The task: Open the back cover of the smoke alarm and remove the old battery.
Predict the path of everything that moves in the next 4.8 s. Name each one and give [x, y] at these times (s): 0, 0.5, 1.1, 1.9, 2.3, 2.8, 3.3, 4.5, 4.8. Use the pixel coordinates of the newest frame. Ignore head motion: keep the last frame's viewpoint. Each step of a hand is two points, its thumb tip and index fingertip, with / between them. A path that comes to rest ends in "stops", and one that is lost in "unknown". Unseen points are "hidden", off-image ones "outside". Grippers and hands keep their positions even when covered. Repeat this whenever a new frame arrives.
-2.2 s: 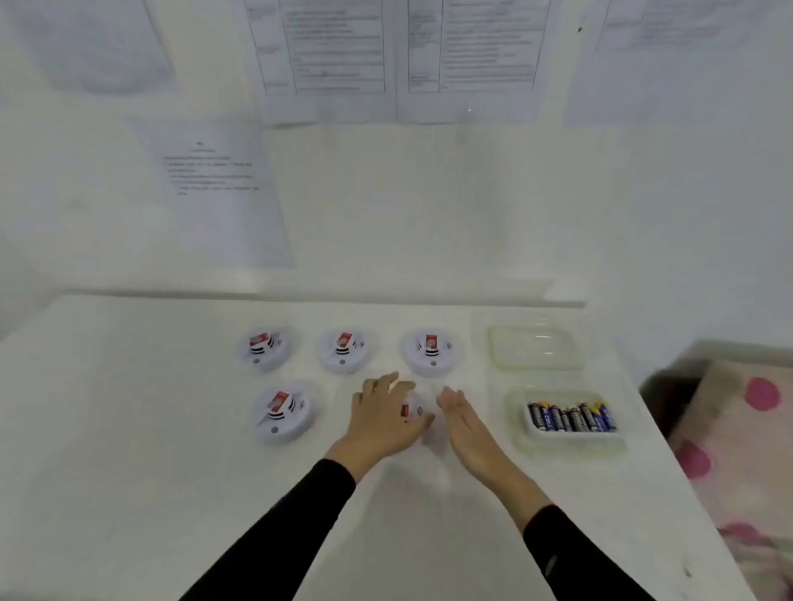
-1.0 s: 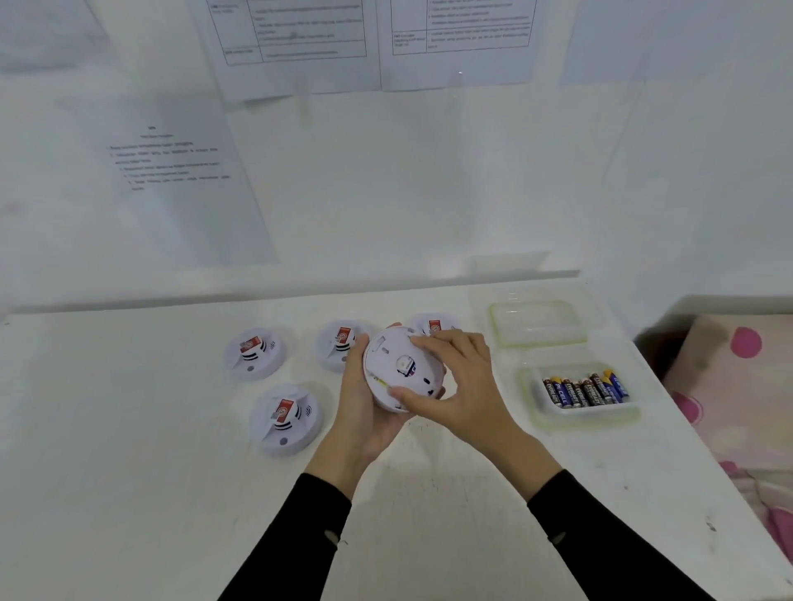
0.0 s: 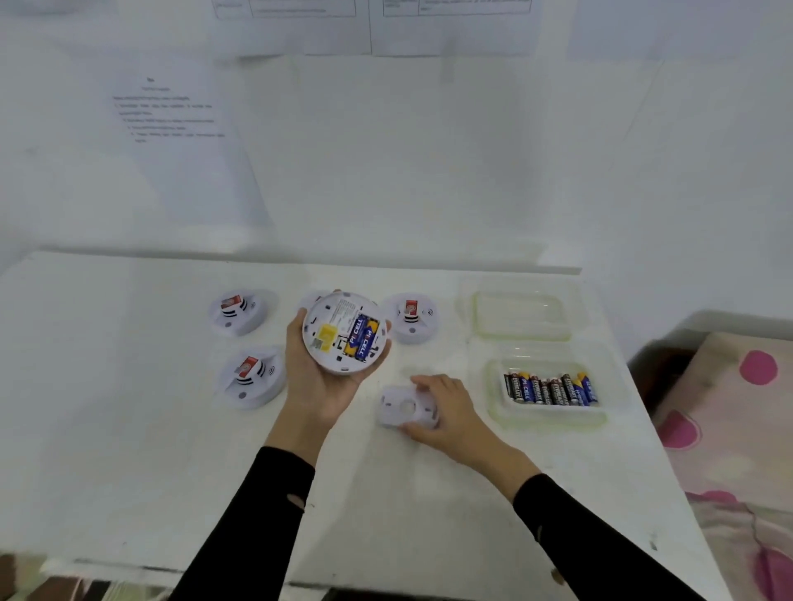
white round smoke alarm: [344, 332] [401, 321] [472, 278] [448, 276] [451, 275] [459, 277] [453, 278] [390, 372] [386, 385]
blue and yellow battery: [368, 340] [411, 333] [477, 305] [499, 308] stops
blue and yellow battery: [356, 335] [401, 328] [467, 299] [444, 296] [448, 296] [460, 297] [458, 287] [498, 310] [506, 314]
left hand: [315, 308]/[350, 301] [359, 299]/[393, 289] [426, 268]/[458, 259] [404, 276]/[434, 267] [407, 274]/[439, 265] [415, 272]/[449, 266] [403, 267]/[455, 274] [375, 350]/[378, 351] [375, 361]/[376, 362]
right hand: [399, 426]/[410, 379] [456, 324]/[441, 313] [492, 288]/[488, 293] [504, 299]/[502, 304] [488, 267]/[483, 261] [457, 319]/[461, 282] [461, 308]/[444, 296] [468, 293]/[456, 289] [439, 319]/[432, 307]

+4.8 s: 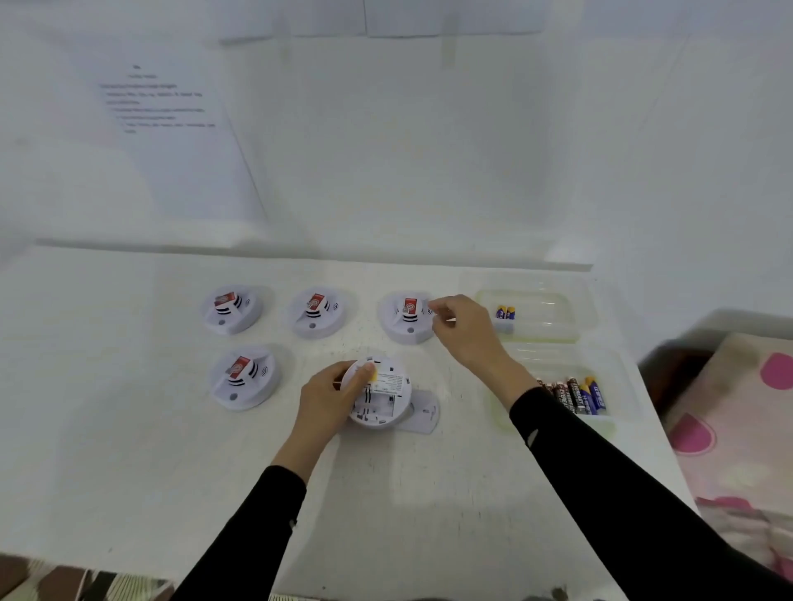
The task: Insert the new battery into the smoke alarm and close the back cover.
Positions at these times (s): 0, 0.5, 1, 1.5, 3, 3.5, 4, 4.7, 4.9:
white round smoke alarm: [377, 392] [375, 388] [397, 370] stops
white round smoke alarm: [408, 316] [407, 315] [422, 297] [424, 287] [429, 280] [427, 288] [422, 295] [356, 281] [366, 284]
white plastic back cover: hidden hidden hidden [426, 283] [432, 279] [431, 288] [423, 299] [426, 327] [425, 327]
left hand: [369, 363]/[371, 364] [365, 357]/[365, 360] [422, 266]/[405, 267] [396, 257]/[436, 250] [405, 246]/[439, 245] [411, 250]/[443, 257] [410, 256]/[445, 272] [328, 255]/[371, 255] [339, 257]/[382, 258]
right hand: [439, 319]/[432, 307] [401, 342]/[422, 282] [413, 331]/[420, 252] [433, 310]/[447, 258] [430, 314]/[431, 252] [430, 326]/[435, 264] [429, 334]/[421, 274] [436, 336]/[432, 312] [431, 336]/[431, 310]

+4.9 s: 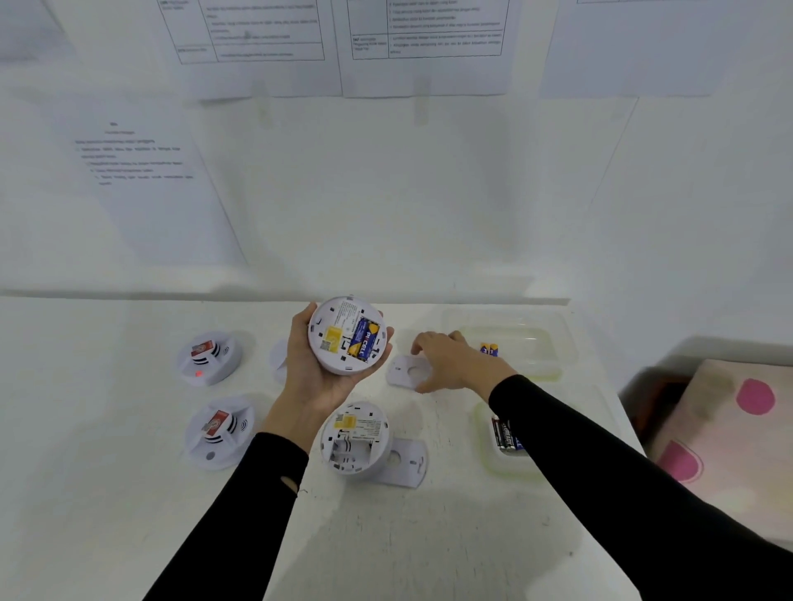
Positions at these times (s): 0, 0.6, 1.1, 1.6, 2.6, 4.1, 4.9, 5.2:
white round smoke alarm: [348, 335] [423, 333] [457, 333] [459, 327] [449, 318] [451, 323] [423, 310] [401, 319]
white plastic back cover: [410, 371] [432, 375] stops
blue and yellow battery: [369, 341] [426, 342] [450, 343] [454, 339] hidden [499, 351] stops
blue and yellow battery: [358, 336] [417, 337] [443, 337] [442, 335] [433, 330] [486, 308] [512, 350] [507, 350]
left hand: [320, 307]/[363, 306] [381, 304]/[418, 304] [406, 301]/[440, 303] [403, 299]/[440, 297] [392, 297]/[427, 291] [392, 302]/[434, 298] [378, 296]/[415, 296] [370, 307]/[389, 306]
right hand: [416, 380]/[415, 353] [445, 327]/[433, 323] [475, 333]/[457, 328] [450, 314]/[459, 312] [469, 307]/[465, 282] [488, 299]/[482, 292] [513, 336]/[513, 344] [434, 348]/[421, 348]

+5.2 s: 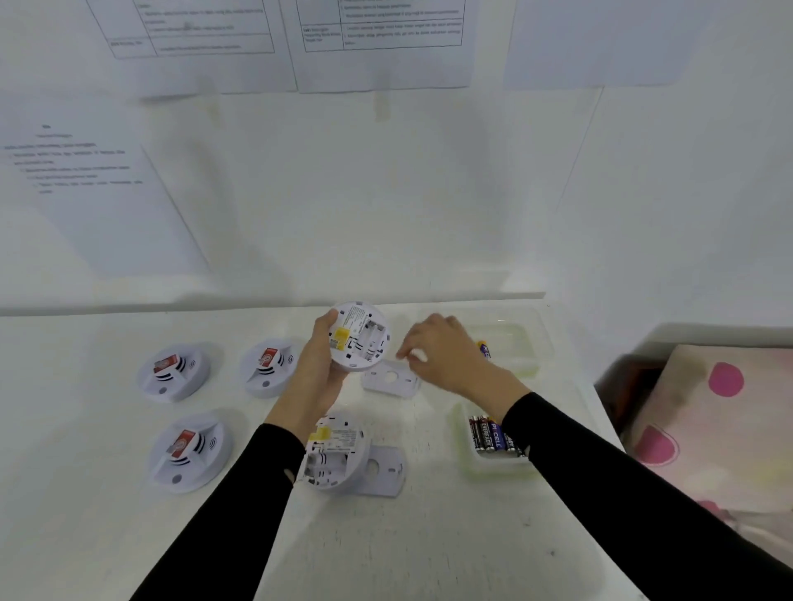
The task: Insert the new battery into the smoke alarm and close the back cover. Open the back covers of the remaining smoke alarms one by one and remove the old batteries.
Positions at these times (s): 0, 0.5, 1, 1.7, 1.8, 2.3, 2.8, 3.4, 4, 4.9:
white round smoke alarm: [358, 336] [364, 355] [361, 364] stops
white round smoke alarm: [269, 367] [269, 367] [269, 367] [361, 326] [371, 326] [391, 334] [382, 334] [212, 352] [234, 354] [383, 320]
white plastic back cover: hidden hidden hidden [364, 323] [375, 323] [394, 333] [401, 316] [302, 364] [301, 374] [301, 374]
red battery: hidden hidden hidden hidden hidden hidden hidden [239, 350] [262, 352] [405, 327]
red battery: hidden hidden hidden hidden hidden hidden hidden [225, 348] [248, 351] [394, 323]
left hand: [339, 313]/[360, 311] [351, 335]/[347, 340] [315, 340]/[298, 325] [333, 306]/[377, 301] [340, 305]/[384, 300] [367, 304]/[403, 300] [362, 304]/[405, 309] [167, 342]/[222, 322] [189, 341]/[241, 323] [349, 300]/[396, 294]
right hand: [408, 352]/[395, 353] [421, 374]/[400, 377] [417, 356]/[402, 353] [364, 337]/[377, 298] [364, 344]/[380, 297] [384, 359]/[402, 310] [395, 345]/[408, 293] [301, 378]/[309, 340] [313, 318]/[300, 316] [408, 314]/[413, 313]

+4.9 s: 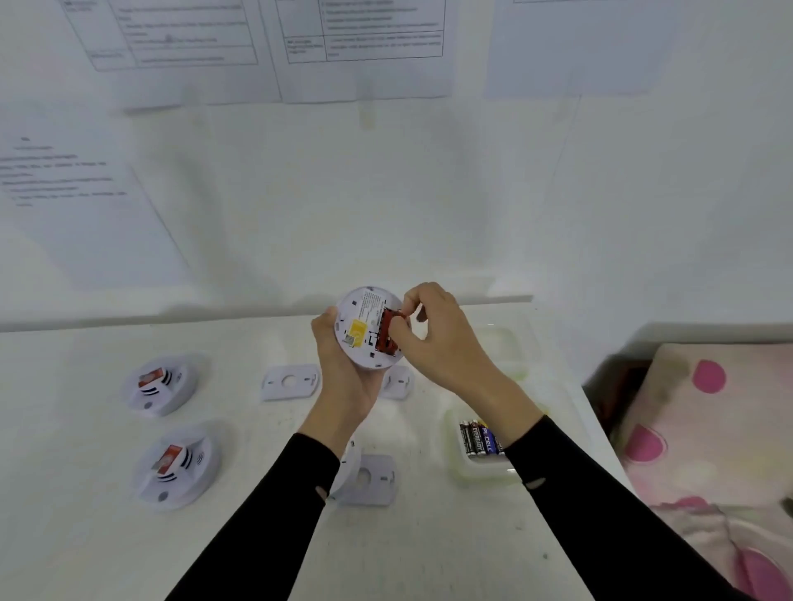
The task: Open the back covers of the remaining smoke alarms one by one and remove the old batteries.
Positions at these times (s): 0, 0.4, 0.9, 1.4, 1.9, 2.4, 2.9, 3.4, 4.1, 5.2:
white round smoke alarm: [372, 327] [368, 334] [380, 333] [400, 341] [387, 336] [383, 341] [273, 358] [248, 378] stops
white round smoke alarm: [159, 384] [159, 384] [159, 384] [159, 384] [159, 384] [159, 384] [159, 384] [159, 384] [163, 362] [335, 358]
white plastic back cover: hidden hidden hidden hidden hidden hidden hidden hidden [140, 357] [328, 358]
red battery: [394, 333] [483, 323] [482, 355] stops
red battery: [383, 330] [381, 336] [391, 336] [412, 345] [406, 333] [499, 353] [490, 355] stops
left hand: [338, 308]/[384, 301] [334, 316]/[373, 305] [346, 315]/[385, 305] [370, 317]/[411, 313] [354, 315]/[400, 310] [382, 341]/[389, 323] [262, 344]/[257, 346] [243, 363]/[232, 380] [110, 344]/[164, 340] [299, 317]/[347, 326]
right hand: [397, 320]/[401, 319] [485, 313]/[486, 305] [471, 313]/[465, 308] [409, 369]/[408, 316] [414, 347]/[396, 330] [499, 339]/[499, 341] [395, 337]/[383, 336] [285, 379]/[271, 382] [142, 366]/[169, 343] [324, 393]/[328, 322]

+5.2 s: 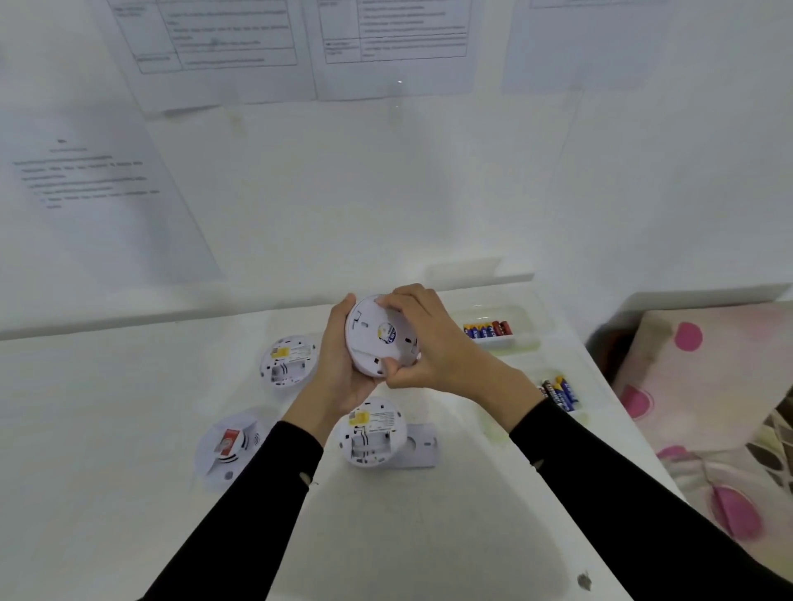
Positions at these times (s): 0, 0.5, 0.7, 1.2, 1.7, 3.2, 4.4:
white round smoke alarm: [382, 336] [402, 335] [376, 328] [384, 332] [422, 332] [425, 321] [422, 321]
white plastic back cover: [387, 333] [474, 299] [464, 372] [466, 493] stops
blue and yellow battery: hidden [428, 342] [405, 329] [413, 337] [453, 339] [505, 321] hidden
blue and yellow battery: hidden [418, 338] [394, 327] [403, 334] [443, 336] [443, 321] [474, 306]
left hand: [355, 298]/[397, 305] [378, 311]/[421, 312] [351, 309]/[393, 303] [362, 316]/[400, 312] [395, 308]/[441, 301] [399, 299]/[437, 292] [400, 300]/[439, 296]
right hand: [386, 364]/[382, 302] [467, 326]/[473, 280] [466, 406]/[454, 353] [476, 514]/[456, 477] [481, 330]/[478, 330] [495, 307]/[486, 306] [484, 300]/[472, 284]

